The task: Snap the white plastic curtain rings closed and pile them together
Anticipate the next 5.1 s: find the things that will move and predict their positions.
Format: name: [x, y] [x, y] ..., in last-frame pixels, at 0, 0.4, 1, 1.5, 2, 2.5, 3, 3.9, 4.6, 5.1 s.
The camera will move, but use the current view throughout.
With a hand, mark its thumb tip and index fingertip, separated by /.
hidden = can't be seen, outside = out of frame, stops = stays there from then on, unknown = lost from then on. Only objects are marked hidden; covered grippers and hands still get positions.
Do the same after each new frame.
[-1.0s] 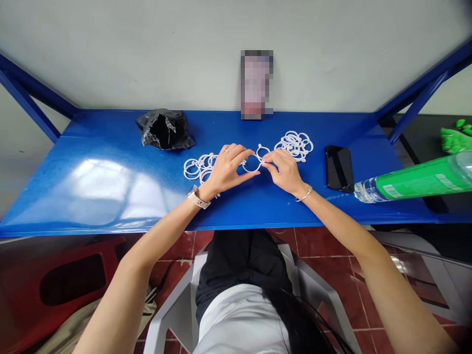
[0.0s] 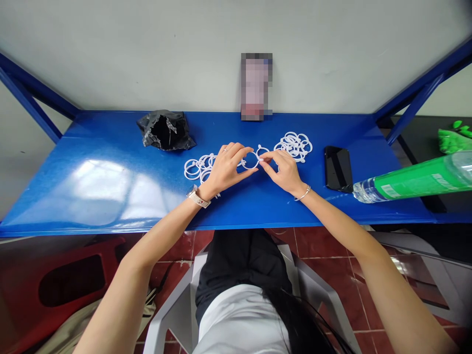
white plastic curtain ring: hidden hidden [239, 160] [248, 156] [248, 161] stops
left hand: [258, 167]/[253, 152] [254, 168]/[251, 146] [237, 163]/[239, 166] [247, 163]/[247, 165] [253, 166]/[251, 166] [257, 166]/[253, 147] [256, 166]/[252, 150] stops
right hand: [260, 162]/[258, 160] [262, 159]/[261, 160] [279, 147]/[277, 148] [257, 165]/[259, 161] [258, 164]/[257, 164] [262, 161]/[259, 159] [261, 161]/[261, 160] [261, 163]/[262, 166] [262, 163]/[264, 168] [260, 163]/[261, 162]

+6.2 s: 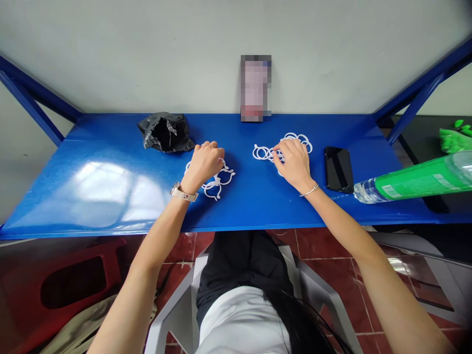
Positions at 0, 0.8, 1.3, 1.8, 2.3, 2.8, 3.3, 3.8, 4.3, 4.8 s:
white plastic curtain ring: [224, 176] [241, 170] [246, 169] [249, 164] [249, 167] [252, 163] stops
left hand: [218, 159]/[222, 161] [243, 163]/[246, 167] [251, 163]/[250, 162] [258, 165]/[252, 166] [255, 158]/[249, 174] [261, 174]/[259, 153] [261, 176]/[258, 156] stops
right hand: [275, 152]/[272, 152] [252, 176]/[251, 169] [256, 169]/[256, 170] [260, 163]/[259, 167] [257, 169]/[253, 164] [261, 163]/[260, 162] [262, 164]/[260, 162] [263, 164]/[261, 166] [263, 163]/[262, 168] [261, 163]/[260, 162]

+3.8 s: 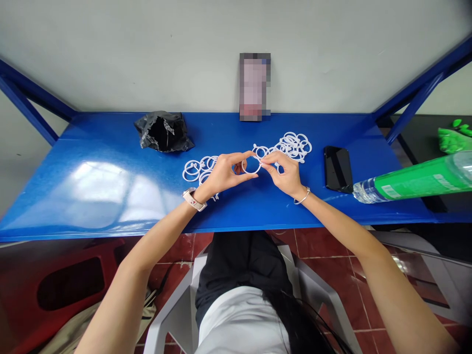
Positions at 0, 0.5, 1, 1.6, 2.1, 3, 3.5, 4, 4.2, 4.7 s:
white plastic curtain ring: [251, 164] [252, 164] [250, 163] [264, 149] [265, 152] hidden hidden hidden hidden hidden
white plastic curtain ring: hidden hidden hidden [224, 178] [225, 177] [246, 173] [251, 161] stops
left hand: [260, 177]/[258, 157] [261, 177]/[258, 158] [259, 173]/[255, 155] [230, 153]/[230, 157] [225, 172]/[228, 173] [251, 165]/[250, 167] [258, 171]/[253, 153] stops
right hand: [262, 164]/[261, 166] [263, 163]/[261, 168] [260, 163]/[259, 162] [272, 151]/[271, 153] [274, 151]/[271, 151] [256, 169]/[251, 165] [261, 161]/[260, 161] stops

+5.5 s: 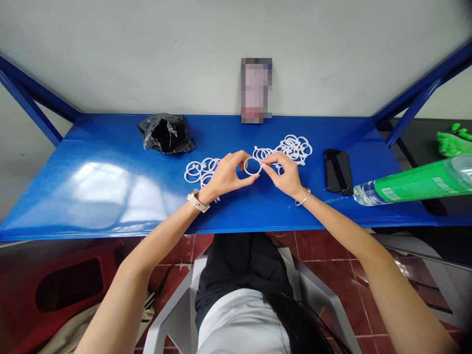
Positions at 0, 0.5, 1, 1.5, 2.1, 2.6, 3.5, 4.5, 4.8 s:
white plastic curtain ring: [252, 166] [252, 168] [267, 151] hidden hidden hidden hidden hidden hidden
white plastic curtain ring: hidden hidden hidden [230, 167] [241, 171] [246, 172] [253, 163] stops
left hand: [258, 174]/[250, 165] [258, 175]/[248, 168] [230, 155]/[226, 158] [236, 167]/[230, 167] [245, 172]/[251, 169] [257, 172]/[259, 163] [257, 172]/[256, 156] stops
right hand: [262, 165]/[261, 166] [262, 165]/[263, 169] [276, 150]/[274, 152] [278, 152]/[276, 150] [260, 168]/[256, 168] [253, 173]/[254, 175] [256, 171]/[256, 166] [264, 163]/[263, 162] [262, 166]/[261, 162]

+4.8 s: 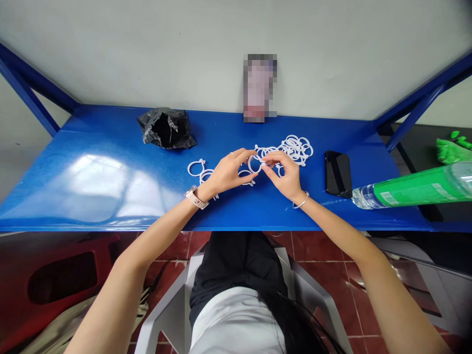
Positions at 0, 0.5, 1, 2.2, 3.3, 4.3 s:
white plastic curtain ring: [255, 164] [257, 169] [257, 172] [256, 168] [267, 155] hidden
white plastic curtain ring: [240, 156] [240, 156] [240, 156] [240, 156] [239, 158] [254, 164]
left hand: [257, 173]/[259, 156] [260, 178]/[261, 165] [262, 181]/[262, 167] [258, 176]/[259, 161] [237, 161]/[239, 163] [258, 174]/[259, 157]
right hand: [262, 165]/[261, 161] [260, 169]/[257, 162] [262, 169]/[262, 167] [259, 170]/[259, 155] [273, 159]/[268, 147] [259, 170]/[255, 158]

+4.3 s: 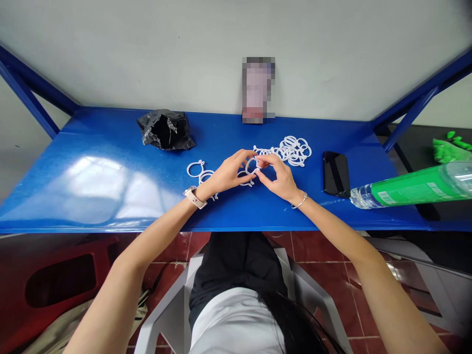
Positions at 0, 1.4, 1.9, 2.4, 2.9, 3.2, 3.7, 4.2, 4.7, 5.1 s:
white plastic curtain ring: [252, 165] [252, 166] [254, 169] [263, 154] hidden hidden hidden hidden hidden hidden
white plastic curtain ring: [244, 179] [244, 179] [244, 179] [244, 179] [244, 179] [245, 177] [248, 169] [252, 167] stops
left hand: [256, 175]/[258, 158] [258, 175]/[259, 159] [260, 177]/[259, 163] [250, 164]/[248, 150] [245, 187]/[251, 173] [246, 183]/[252, 174] [258, 170]/[251, 173] [258, 168]/[257, 163] [261, 178]/[260, 159] [261, 177]/[259, 159]
right hand: [257, 171]/[253, 159] [263, 168]/[263, 156] [264, 168]/[263, 167] [271, 158]/[267, 150] [280, 152]/[274, 149] [273, 158]/[264, 157] [257, 172]/[252, 171] [259, 170]/[258, 166] [259, 170]/[260, 165] [263, 169]/[264, 154]

